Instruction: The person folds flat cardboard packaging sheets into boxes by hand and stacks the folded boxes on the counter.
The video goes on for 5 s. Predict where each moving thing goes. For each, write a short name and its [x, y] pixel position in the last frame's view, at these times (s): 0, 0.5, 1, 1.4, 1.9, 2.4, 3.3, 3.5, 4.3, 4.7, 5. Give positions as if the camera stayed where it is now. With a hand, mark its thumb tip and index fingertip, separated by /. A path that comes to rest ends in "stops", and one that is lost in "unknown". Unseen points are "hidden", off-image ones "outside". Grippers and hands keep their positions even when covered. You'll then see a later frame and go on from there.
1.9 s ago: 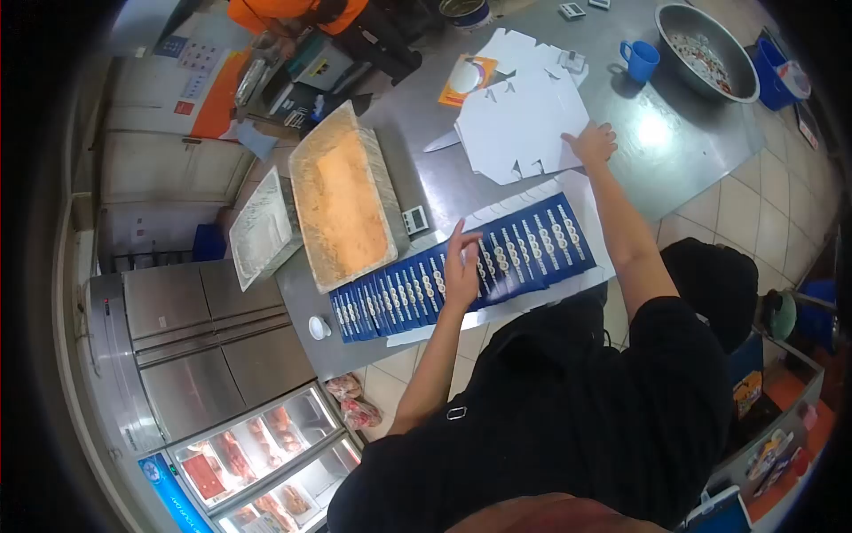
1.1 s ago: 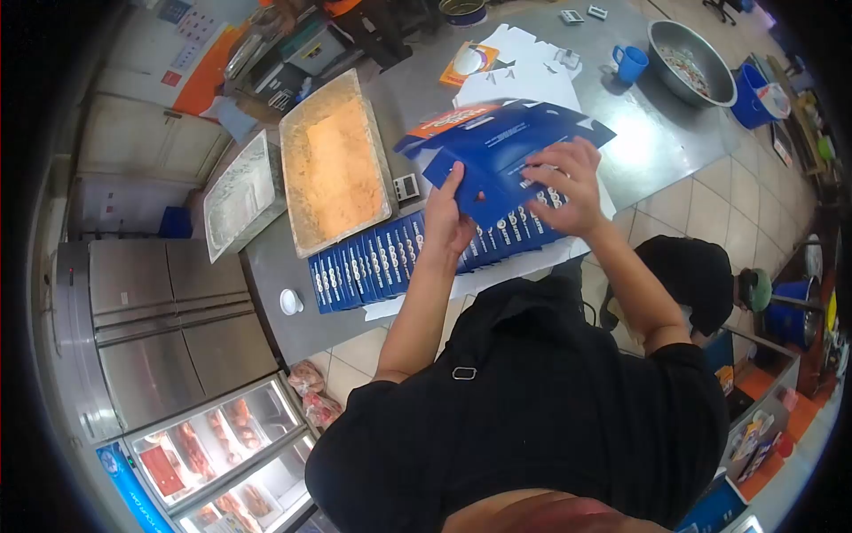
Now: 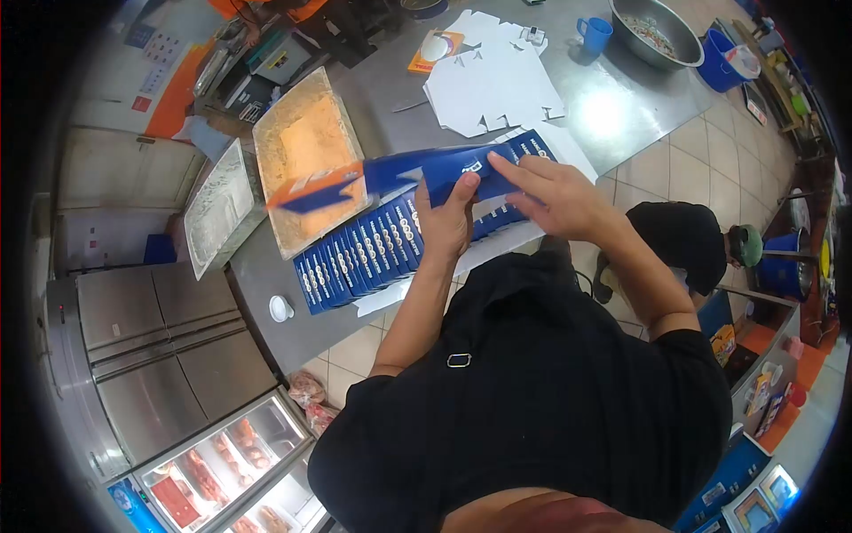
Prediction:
blue and white cardboard box sheet: [439, 180] [542, 199] [566, 247] [566, 245] [537, 137] [507, 186] [559, 157] [548, 192] [572, 159] [602, 146] [559, 161]
left hand: [468, 171]/[454, 160] [546, 257]/[541, 225] [558, 282]/[536, 203] [558, 260]/[525, 183] [500, 175]/[501, 166] [494, 169]/[475, 137] [539, 211]/[535, 201] [543, 222]/[558, 176] [535, 202]/[550, 186] [527, 134]/[517, 113] [524, 141]/[518, 135]
right hand: [514, 202]/[492, 154] [575, 191]/[564, 163] [583, 244]/[577, 224] [578, 279]/[562, 237] [608, 161]/[634, 110] [582, 211]/[571, 180] [591, 206]/[601, 157] [574, 222]/[574, 190] [644, 178]/[606, 157] [614, 170]/[619, 162] [560, 186]/[578, 175]

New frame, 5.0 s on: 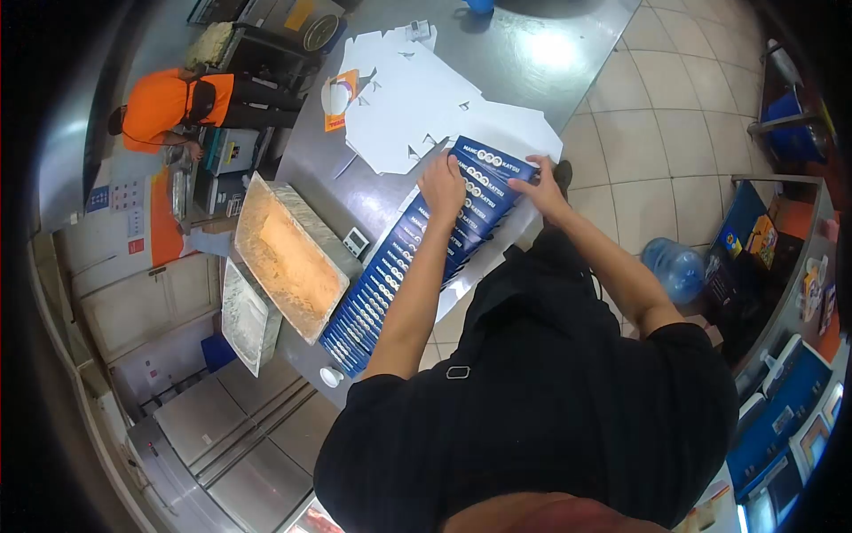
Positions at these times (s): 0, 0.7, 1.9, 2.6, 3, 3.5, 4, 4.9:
blue and white cardboard box sheet: [498, 156] [496, 162] [495, 160] [496, 157] [490, 163] [487, 164] [467, 175] [467, 175]
left hand: [452, 158]/[447, 150] [459, 158]/[448, 154] [466, 158]/[457, 141] [353, 244]/[337, 241] [427, 313]/[387, 291] [424, 307]/[381, 288] [476, 253]/[463, 227] [483, 241]/[465, 234]
right hand: [510, 183]/[528, 158] [527, 199]/[523, 175] [533, 184]/[529, 178] [528, 171]/[520, 172] [499, 187]/[498, 183] [495, 182]/[494, 179] [483, 246]/[457, 229] [495, 227]/[480, 214]

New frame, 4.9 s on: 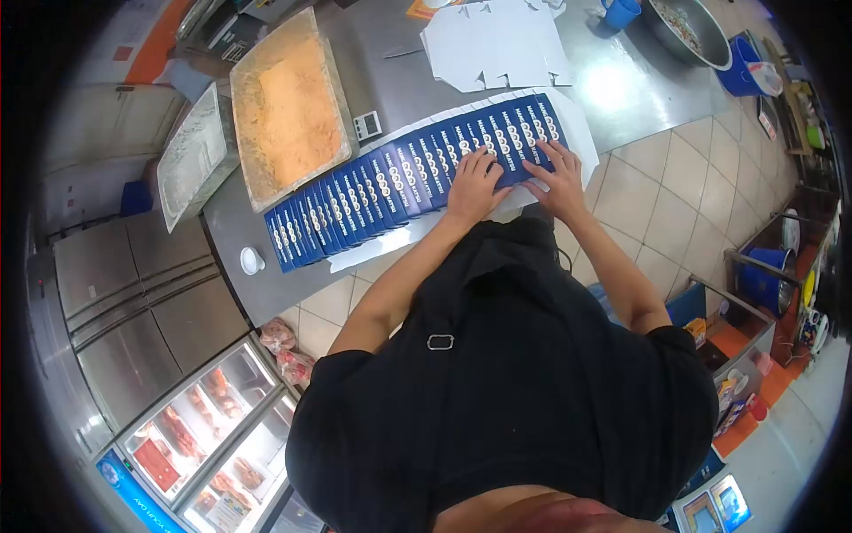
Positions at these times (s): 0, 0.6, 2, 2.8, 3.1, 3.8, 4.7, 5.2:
blue and white cardboard box sheet: [497, 45] [497, 45] [477, 38] [451, 91] [417, 152] [442, 149] [386, 134] [389, 167]
left hand: [509, 191]/[499, 174] [508, 189]/[501, 172] [514, 212]/[500, 165] [401, 113]/[417, 105] [421, 115]/[420, 105] [484, 135]/[473, 136] [378, 134]/[371, 120] [390, 137]/[380, 124]
right hand: [527, 185]/[526, 165] [521, 187]/[524, 171] [527, 33]/[551, 25] [516, 115]/[501, 109] [510, 153]/[500, 133] [561, 122]/[486, 140] [482, 134]/[463, 109] [515, 141]/[489, 110]

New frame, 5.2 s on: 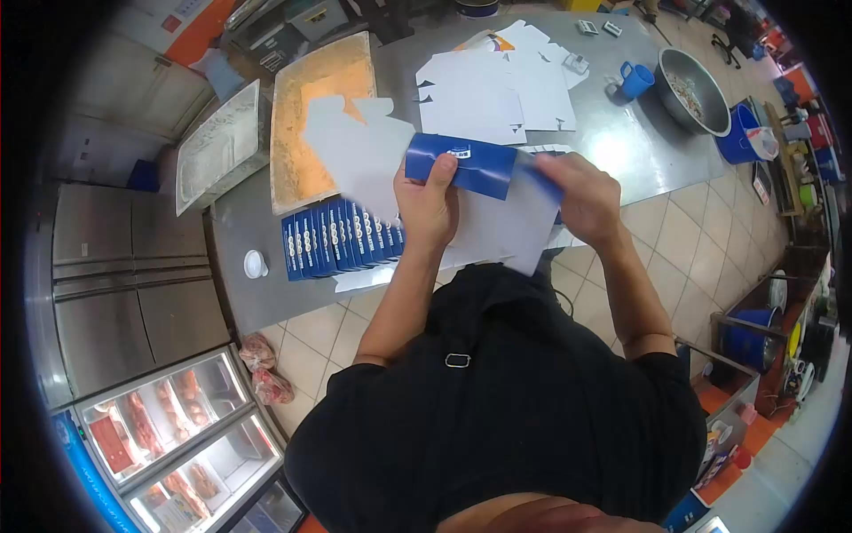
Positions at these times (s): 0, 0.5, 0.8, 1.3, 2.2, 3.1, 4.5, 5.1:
blue and white cardboard box sheet: [446, 180] [412, 159] [508, 161] [537, 236] [519, 162] [481, 175] [515, 174] [563, 167]
left hand: [450, 156]/[441, 143] [481, 170]/[473, 158] [524, 238]/[522, 217] [537, 290]/[524, 224] [489, 189]/[483, 175] [493, 182]/[484, 164] [487, 212]/[507, 194] [535, 174]/[529, 144]
right hand: [551, 179]/[540, 146] [504, 199]/[510, 145] [545, 211]/[542, 177] [560, 252]/[557, 241] [592, 156]/[589, 130] [530, 213]/[526, 177] [603, 162]/[601, 133] [587, 209]/[595, 172]

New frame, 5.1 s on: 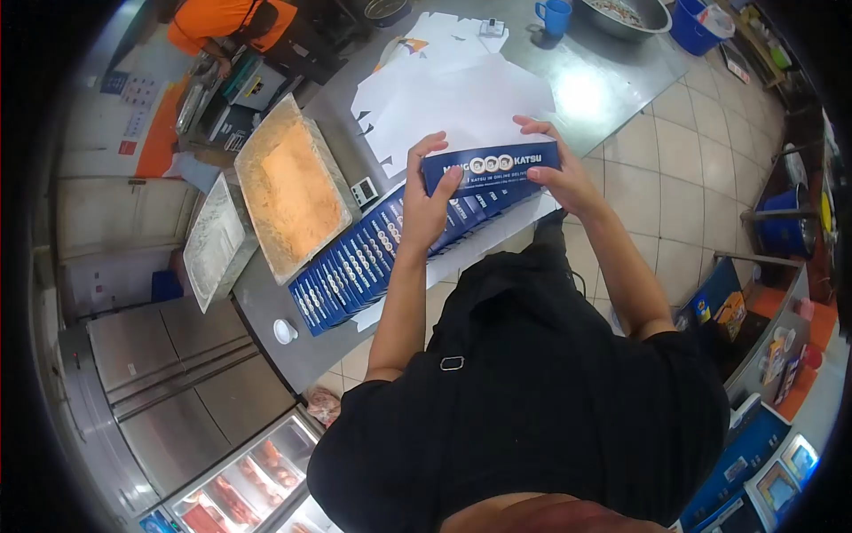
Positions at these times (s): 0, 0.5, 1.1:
blue and white cardboard box sheet: [486, 147] [558, 139] [534, 145]
left hand: [458, 168]/[444, 140] [491, 131]/[479, 117] [506, 139]/[492, 124]
right hand: [529, 177]/[525, 134] [563, 157]/[572, 158] [544, 175]/[551, 163]

